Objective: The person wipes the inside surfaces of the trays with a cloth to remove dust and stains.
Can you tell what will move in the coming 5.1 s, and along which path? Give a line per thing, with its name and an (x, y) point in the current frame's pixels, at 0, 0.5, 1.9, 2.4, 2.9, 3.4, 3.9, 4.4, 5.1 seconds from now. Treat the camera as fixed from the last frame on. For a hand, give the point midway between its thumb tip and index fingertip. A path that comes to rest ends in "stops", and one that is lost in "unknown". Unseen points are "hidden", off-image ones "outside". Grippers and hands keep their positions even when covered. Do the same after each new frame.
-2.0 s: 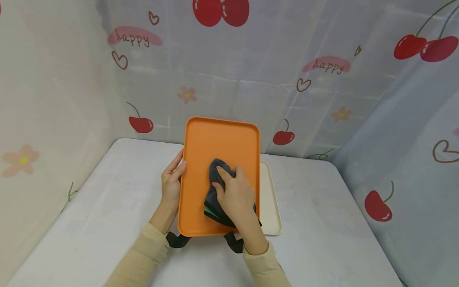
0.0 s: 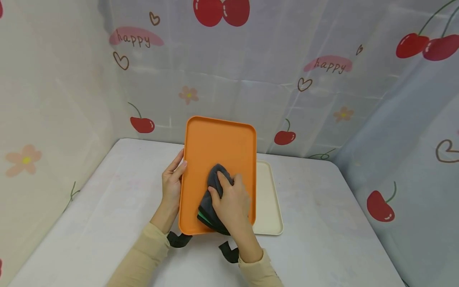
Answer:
dark gray cloth with green trim: (217, 199) (199, 207) (231, 207) (248, 207) (246, 207) (242, 210) (222, 213) (203, 219) (207, 220)
right hand: (215, 179) (191, 189) (224, 189) (246, 187) (245, 187) (240, 190) (217, 194) (192, 201) (196, 203)

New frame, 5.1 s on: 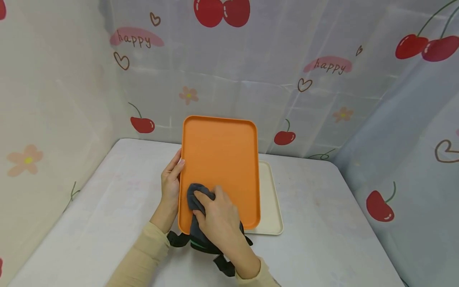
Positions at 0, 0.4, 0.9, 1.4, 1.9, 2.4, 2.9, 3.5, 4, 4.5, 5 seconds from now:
orange tray: (219, 174) (217, 172) (212, 170) (212, 170) (213, 170) (215, 171) (217, 172) (218, 172) (216, 171) (212, 169) (208, 167)
dark gray cloth with green trim: (207, 219) (225, 216) (251, 212) (246, 214) (237, 218) (215, 221) (195, 228) (196, 228) (213, 226) (233, 222) (244, 218)
left hand: (184, 153) (181, 152) (175, 150) (175, 150) (176, 151) (179, 151) (181, 152) (181, 152) (179, 151) (175, 150) (170, 149)
right hand: (197, 202) (216, 197) (245, 192) (243, 194) (233, 198) (207, 203) (184, 209) (185, 210) (202, 209) (226, 203) (241, 197)

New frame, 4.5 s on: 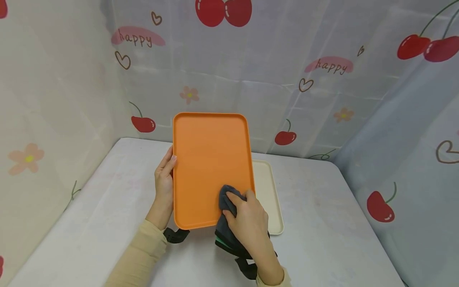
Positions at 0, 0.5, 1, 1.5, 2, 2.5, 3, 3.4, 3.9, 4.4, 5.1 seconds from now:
orange tray: (213, 169) (209, 167) (207, 167) (209, 167) (211, 168) (213, 169) (212, 168) (212, 166) (209, 166) (210, 167) (189, 176)
dark gray cloth with green trim: (234, 222) (245, 217) (240, 218) (228, 223) (205, 227) (196, 232) (198, 244) (211, 243) (240, 232) (255, 226) (295, 216)
left hand: (176, 149) (171, 148) (170, 148) (172, 148) (174, 150) (177, 150) (174, 150) (173, 149) (172, 149) (172, 149) (158, 156)
right hand: (227, 203) (242, 197) (238, 197) (223, 203) (196, 209) (182, 216) (182, 229) (196, 228) (231, 214) (248, 209) (290, 194)

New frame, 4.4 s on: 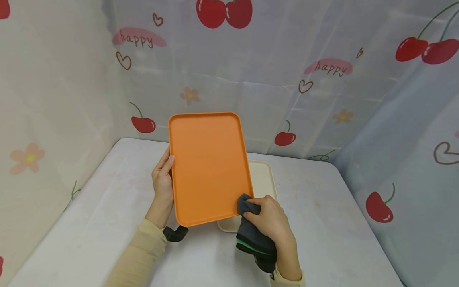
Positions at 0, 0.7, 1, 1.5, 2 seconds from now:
orange tray: (210, 167) (190, 177) (179, 182) (179, 184) (181, 187)
dark gray cloth with green trim: (255, 226) (295, 216) (314, 215) (326, 218) (324, 219)
left hand: (173, 150) (158, 156) (151, 161) (157, 161) (159, 164)
right hand: (247, 209) (289, 195) (309, 194) (320, 198) (317, 200)

